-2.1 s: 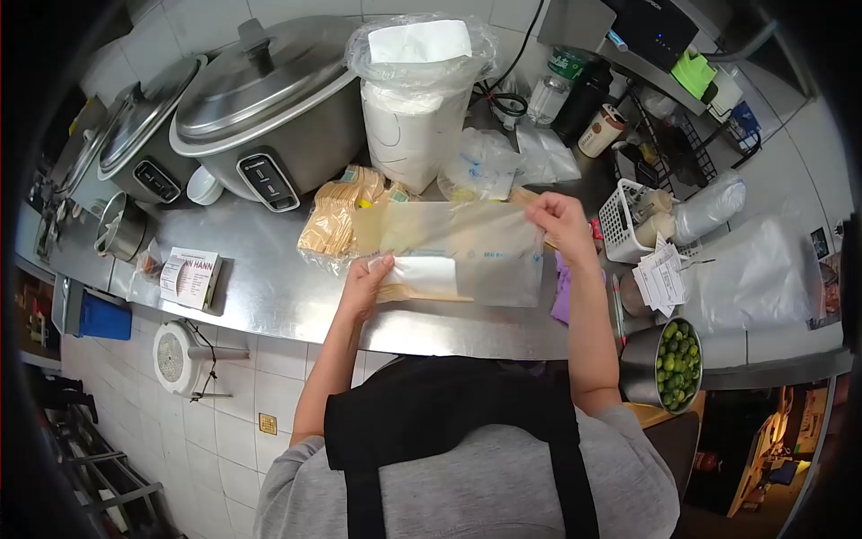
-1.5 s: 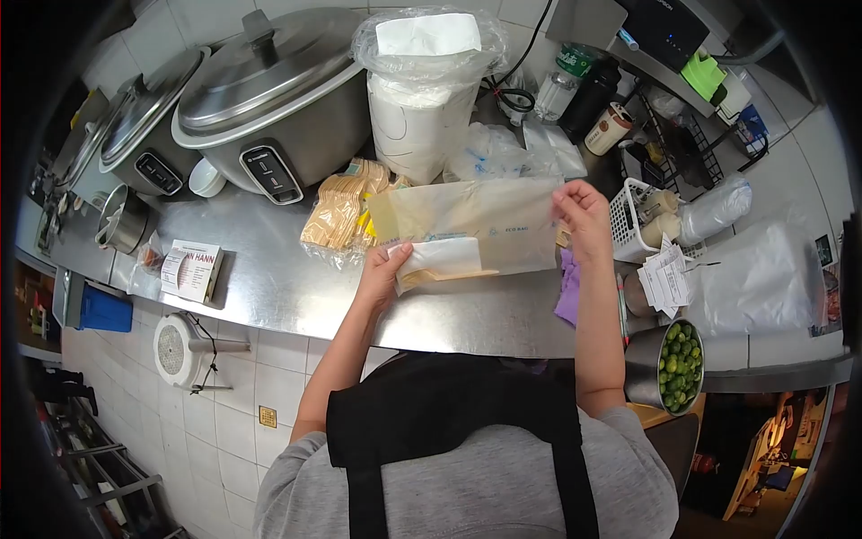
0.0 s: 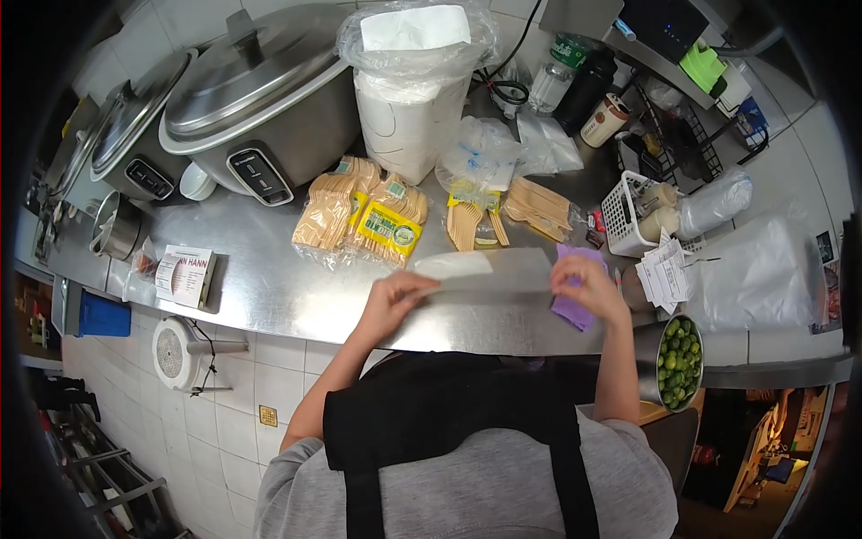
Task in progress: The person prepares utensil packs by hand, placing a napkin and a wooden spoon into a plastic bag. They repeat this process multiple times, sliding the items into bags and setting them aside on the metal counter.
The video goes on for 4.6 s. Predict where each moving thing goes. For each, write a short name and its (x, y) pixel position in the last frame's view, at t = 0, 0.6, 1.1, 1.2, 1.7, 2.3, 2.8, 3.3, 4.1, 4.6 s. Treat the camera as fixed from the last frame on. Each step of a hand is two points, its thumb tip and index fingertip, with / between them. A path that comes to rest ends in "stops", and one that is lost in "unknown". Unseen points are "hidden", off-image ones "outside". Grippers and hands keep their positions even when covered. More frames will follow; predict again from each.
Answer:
clear plastic bag with napkin and wooden cutlery: (482, 276) (468, 286) (470, 290) (470, 291) (465, 291) (468, 283) (457, 270) (457, 249) (461, 258) (450, 279)
left hand: (424, 288)/(433, 282) (414, 294)/(413, 304) (409, 292)/(410, 302) (410, 292)/(410, 300) (406, 285)/(400, 266) (445, 298)/(460, 270) (436, 294)/(442, 296) (435, 293)/(443, 294) (447, 287)/(457, 268) (433, 329)/(443, 311)
right hand: (561, 289)/(562, 286) (530, 284)/(530, 278) (534, 285)/(533, 284) (532, 282)/(533, 285) (526, 279)/(532, 283) (483, 295)/(480, 286) (540, 193)/(534, 192) (517, 191)/(510, 185) (477, 286)/(474, 271) (472, 325)/(469, 318)

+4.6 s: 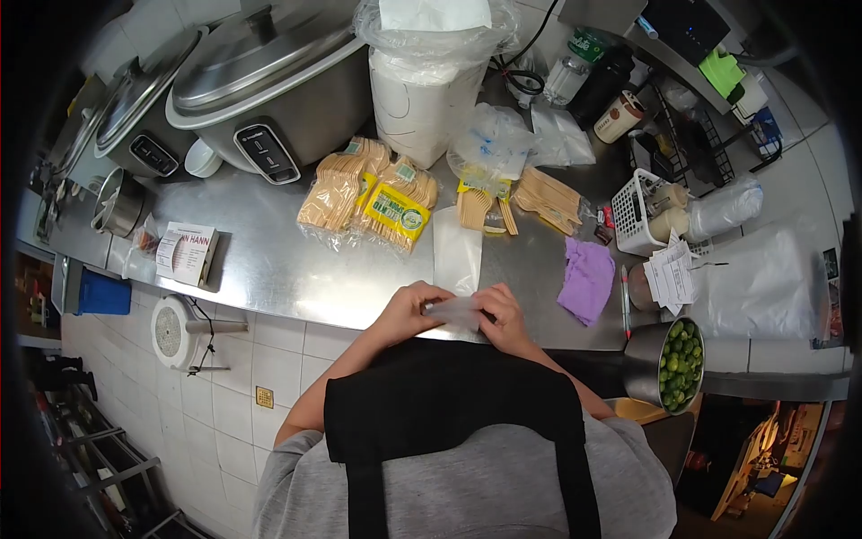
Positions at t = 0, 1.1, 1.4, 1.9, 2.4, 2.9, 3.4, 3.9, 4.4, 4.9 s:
clear plastic bag with napkin and wooden cutlery: (457, 265) (457, 246) (452, 251) (441, 207) (453, 276) (453, 274) (450, 268) (494, 234) (490, 240) (460, 265)
left hand: (437, 316)/(448, 298) (464, 275)/(479, 262) (450, 280)/(463, 273) (433, 239)/(440, 222) (438, 318)/(450, 301) (419, 277)/(425, 290) (449, 275)/(460, 276) (456, 290)/(451, 265) (447, 283)/(452, 276) (442, 263)/(451, 268)
right hand: (477, 314)/(474, 306) (483, 191)/(482, 187) (473, 226)/(469, 226) (462, 203)/(460, 202) (484, 314)/(480, 306) (479, 283)/(479, 287) (472, 277)/(477, 273) (500, 222)/(492, 217) (498, 224)/(490, 220) (468, 248)/(460, 242)

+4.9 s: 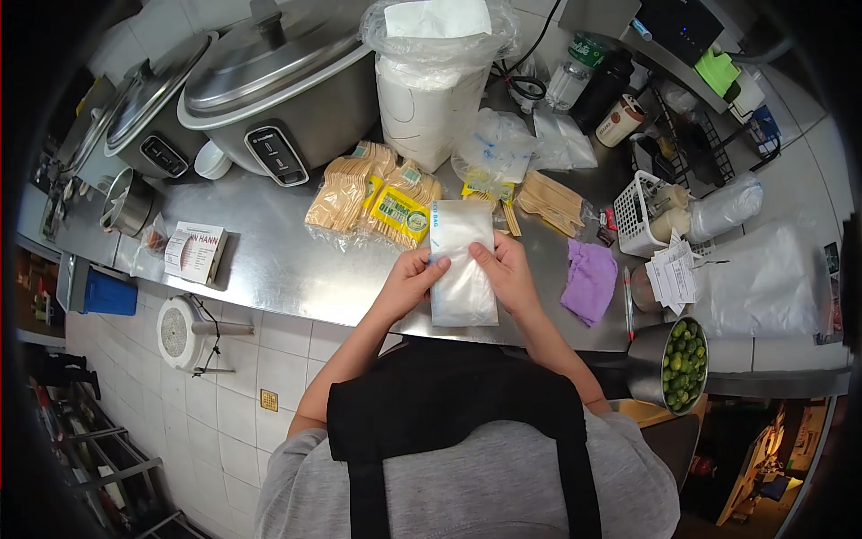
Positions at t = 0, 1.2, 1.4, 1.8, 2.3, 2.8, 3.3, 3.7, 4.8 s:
clear plastic bag with napkin and wooden cutlery: (463, 263) (416, 262) (413, 265) (423, 255) (443, 255) (443, 258) (445, 256) (444, 267) (605, 128)
left hand: (446, 260)/(455, 267) (401, 252)/(413, 268) (399, 256)/(411, 272) (407, 243)/(408, 270) (426, 237)/(436, 263) (423, 236)/(436, 261) (424, 239)/(439, 260) (441, 244)/(448, 254) (426, 246)/(439, 239)
right hand: (471, 246)/(463, 240) (730, 51)/(726, 53) (742, 71)/(736, 71) (740, 87)/(737, 89) (464, 228)/(464, 177) (452, 232)/(454, 187) (450, 227)/(478, 187) (455, 238)/(466, 248) (628, 140)/(622, 141)

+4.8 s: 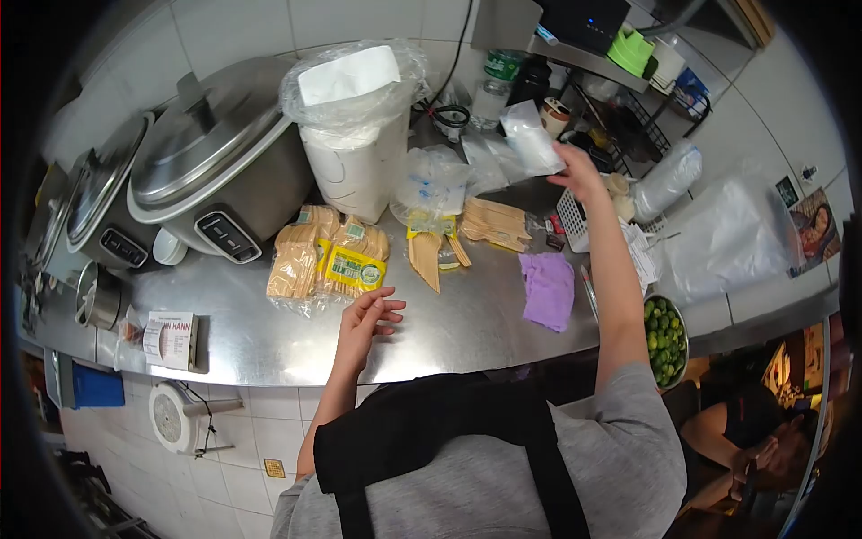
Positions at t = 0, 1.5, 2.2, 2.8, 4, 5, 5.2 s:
clear plastic bag with napkin and wooden cutlery: (532, 139) (503, 154) stops
clear plastic bag with blue print: hidden hidden (431, 189) (442, 184) (419, 324) (412, 311) (445, 292)
left hand: (381, 299)/(392, 289) (376, 322)/(379, 310) (373, 323)/(377, 312) (469, 241)/(471, 207) (419, 303)/(415, 306) (388, 288)/(378, 264) (422, 274)/(437, 261)
right hand: (554, 146)/(549, 148) (518, 243)/(522, 244) (462, 199)/(466, 199) (474, 193)/(477, 192) (558, 263)/(564, 258) (451, 259)/(468, 263) (449, 255)/(455, 245)

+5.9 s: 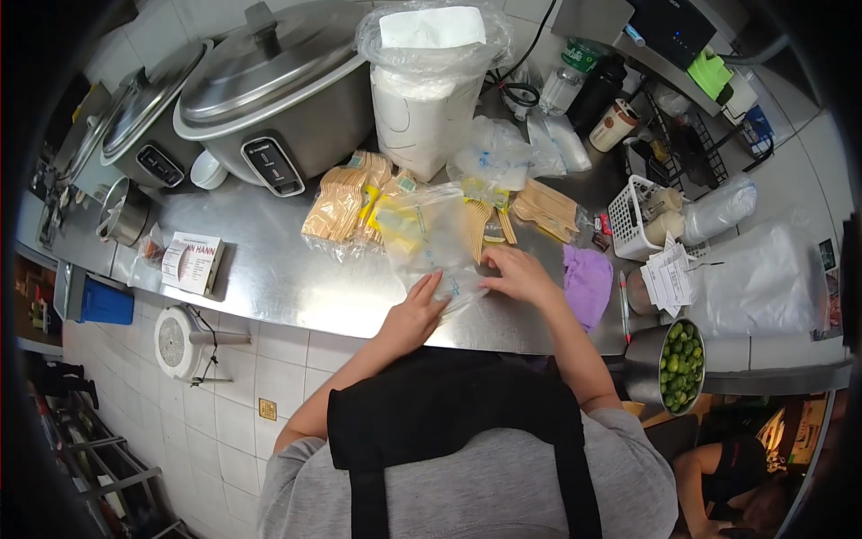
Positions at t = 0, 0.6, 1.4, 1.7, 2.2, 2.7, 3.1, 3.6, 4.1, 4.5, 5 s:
clear plastic bag with blue print: (434, 247) (435, 285) (435, 285) (435, 285) (435, 285) (435, 285) (435, 285) (435, 285) (435, 285) (435, 285) (430, 251)
white paper napkin: (432, 28) (432, 28) (382, 181) (410, 244) (418, 243) (448, 258) (452, 242) (509, 220) (445, 250) (433, 257) (539, 257)
left hand: (433, 317)/(448, 298) (567, 409)/(583, 389) (349, 173)/(372, 149) (380, 234)/(390, 218) (386, 248)/(400, 256) (423, 262)/(428, 265) (415, 242)/(417, 238) (442, 369)/(454, 306) (410, 249)/(417, 236) (403, 243)/(415, 241) (434, 316)/(445, 299)
right hand: (485, 284)/(490, 263) (489, 191)/(494, 183) (421, 188)/(411, 176) (467, 225)/(456, 223) (466, 242)/(474, 249) (461, 241)/(457, 241) (472, 233)/(472, 234) (530, 216)/(529, 217) (475, 247)/(472, 242) (476, 234)/(476, 212) (553, 276)/(555, 242)

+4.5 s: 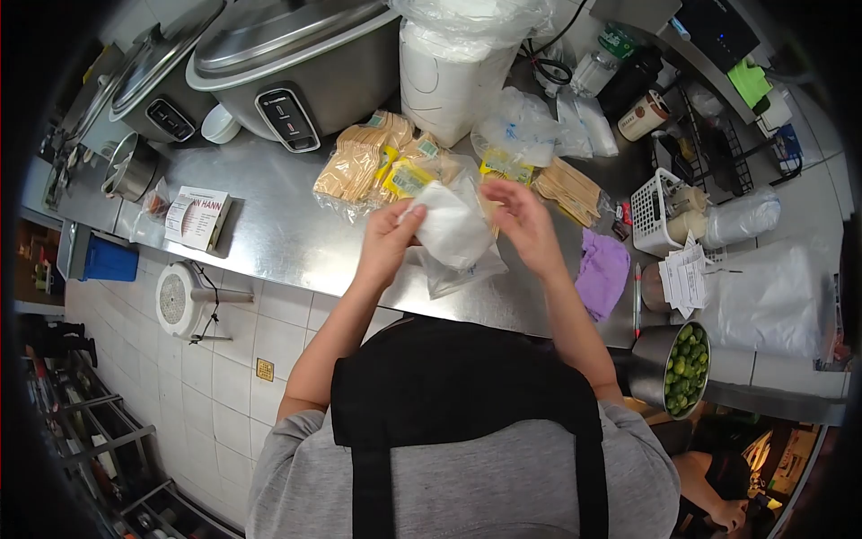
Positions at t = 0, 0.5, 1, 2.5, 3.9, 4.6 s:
clear plastic bag with blue print: (459, 269) (448, 219) (456, 178) (470, 229) (472, 228) (497, 257)
white paper napkin: (450, 225) (561, 236) (513, 264) (434, 211) (421, 195) (444, 217)
left hand: (422, 207)/(434, 206) (445, 287)/(458, 271) (467, 225)/(489, 194) (433, 200)/(444, 191) (428, 197)/(449, 191) (439, 220)/(443, 174)
right hand: (500, 205)/(501, 182) (574, 258)/(579, 224) (524, 296)/(518, 261) (459, 243)/(456, 218) (450, 244)/(437, 211) (449, 244)/(436, 211)

